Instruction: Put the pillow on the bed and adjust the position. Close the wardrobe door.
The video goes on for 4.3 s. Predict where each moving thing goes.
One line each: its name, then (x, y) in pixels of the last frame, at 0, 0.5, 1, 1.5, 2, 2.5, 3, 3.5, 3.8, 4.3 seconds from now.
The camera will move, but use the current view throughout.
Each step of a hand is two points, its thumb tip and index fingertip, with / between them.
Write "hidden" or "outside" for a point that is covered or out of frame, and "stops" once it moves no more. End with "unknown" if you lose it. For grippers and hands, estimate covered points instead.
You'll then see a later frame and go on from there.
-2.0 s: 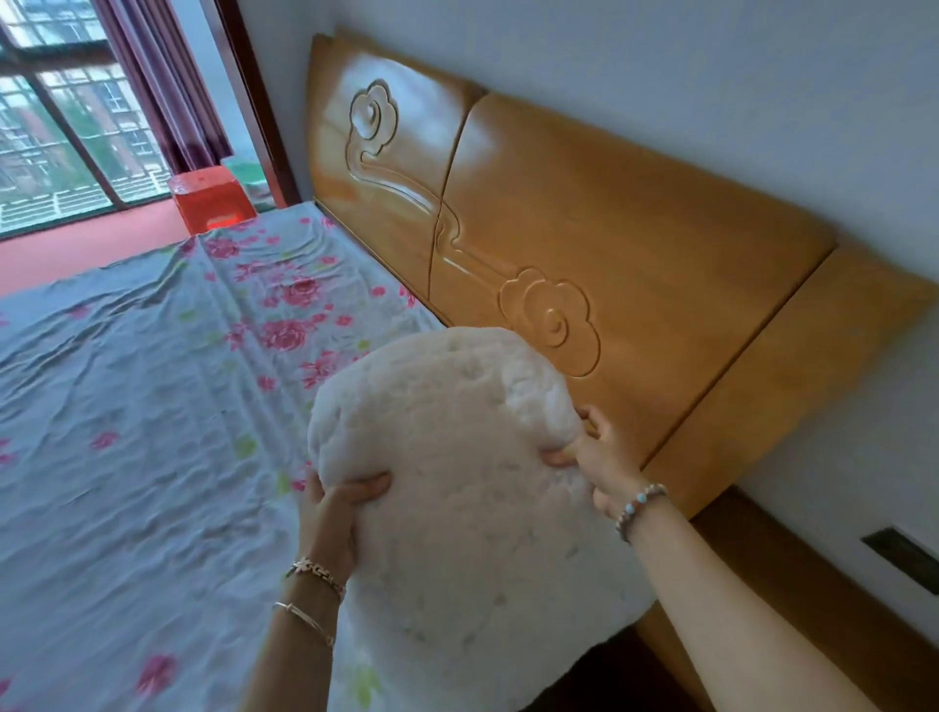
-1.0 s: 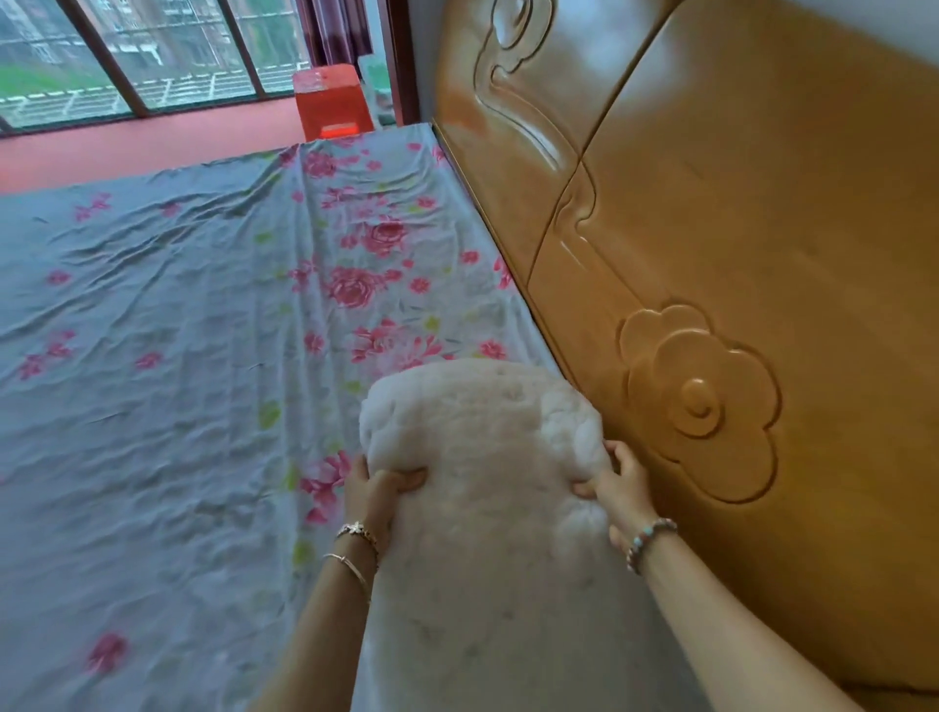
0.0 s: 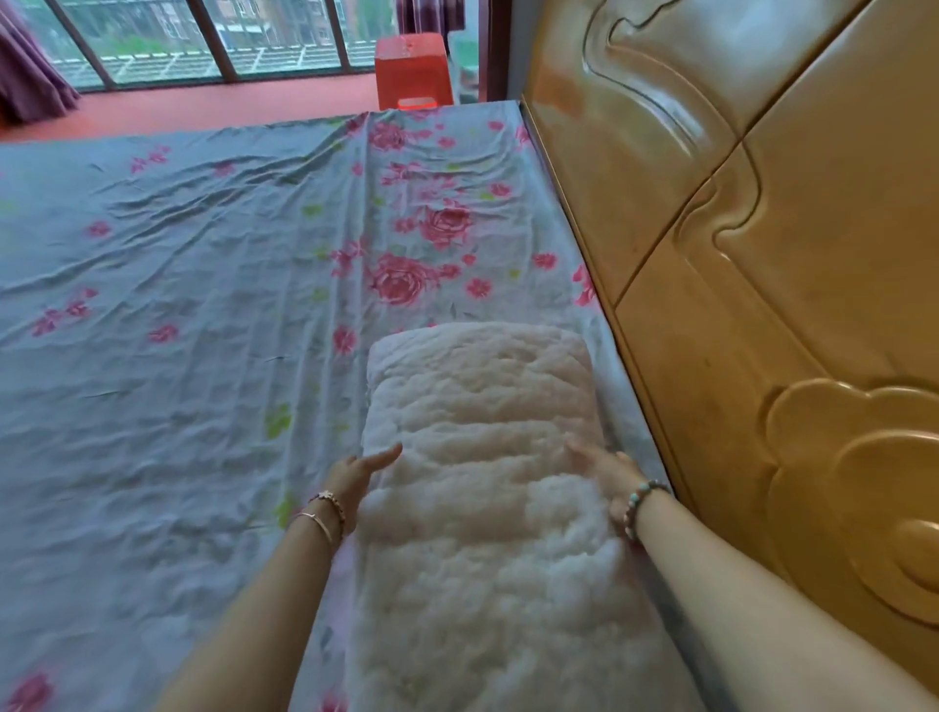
white fluffy pillow: (496, 521) (516, 482) (517, 509) (525, 557) (567, 648) (560, 679) outside stops
left hand: (405, 450)/(396, 453) (433, 455)/(422, 416) (430, 456)/(423, 458) (439, 534)/(433, 538) (468, 617)/(452, 628) (457, 634)/(419, 626) (461, 660)/(475, 658) outside outside unknown
right hand: (556, 443)/(585, 456) (596, 433)/(599, 410) (573, 445)/(602, 437) (592, 530)/(623, 529) (641, 612)/(699, 620) (671, 645)/(704, 637) (697, 666)/(667, 655) outside unknown

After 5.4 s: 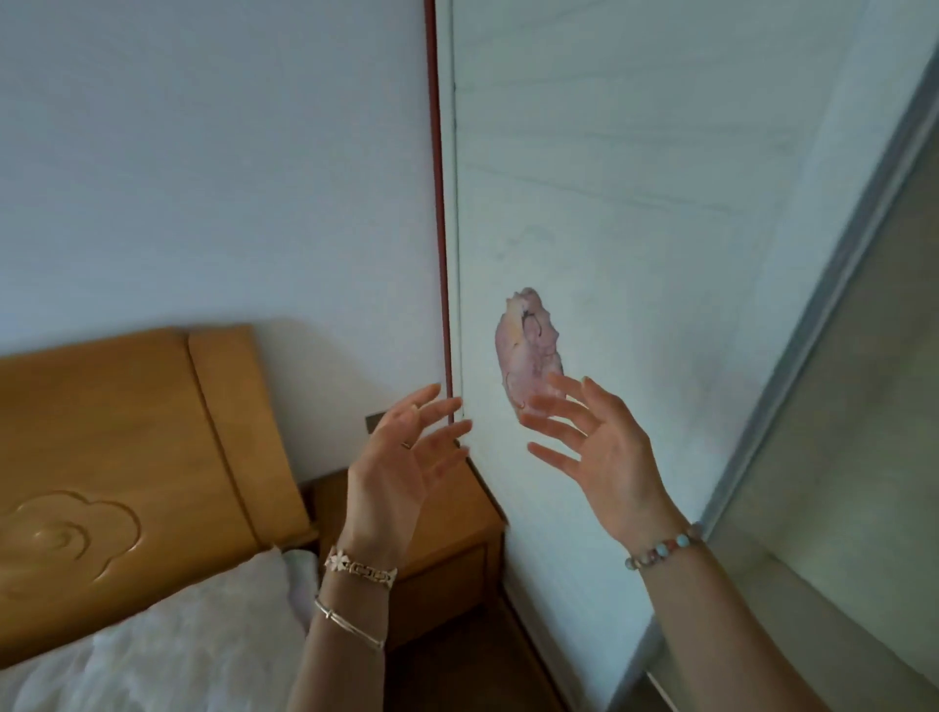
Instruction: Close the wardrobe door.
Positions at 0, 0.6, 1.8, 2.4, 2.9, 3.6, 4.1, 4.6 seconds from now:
white sliding wardrobe door: hidden outside (872, 162) (919, 200) outside outside outside hidden
left hand: (418, 416)/(442, 393) (892, 354)/(887, 327) (855, 283)/(856, 275) (873, 346)/(870, 319) outside outside unknown
right hand: (576, 383)/(542, 382) outside (827, 265)/(834, 253) (891, 301)/(938, 287) outside unknown

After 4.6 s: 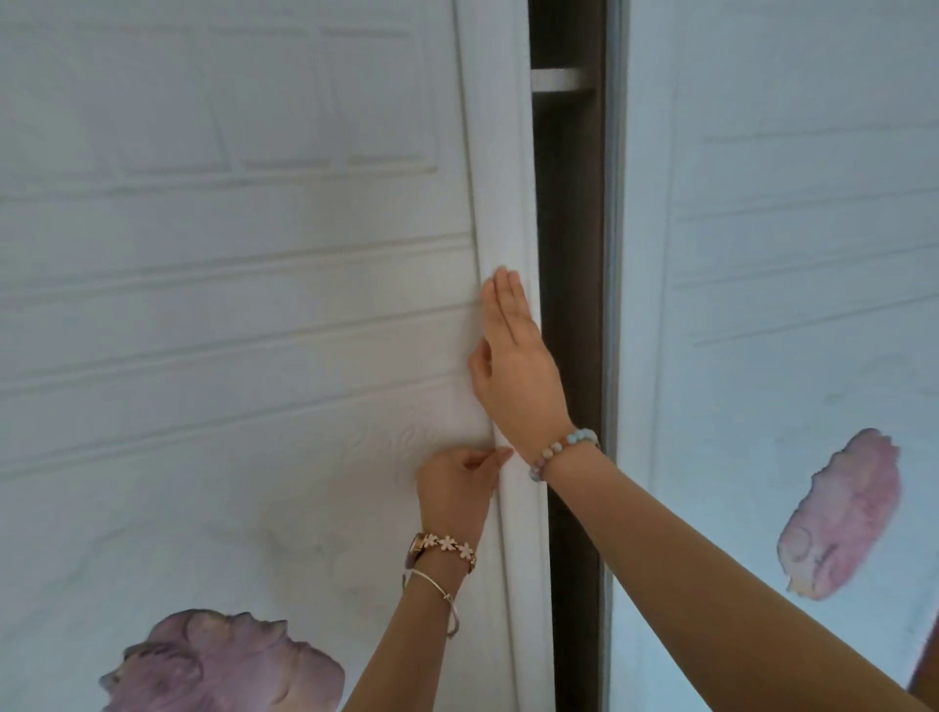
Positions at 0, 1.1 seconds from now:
white sliding wardrobe door: (264, 352) (345, 339)
left hand: (506, 448)/(507, 469) (571, 447)/(585, 451)
right hand: (491, 342)/(494, 278) (568, 333)/(573, 274)

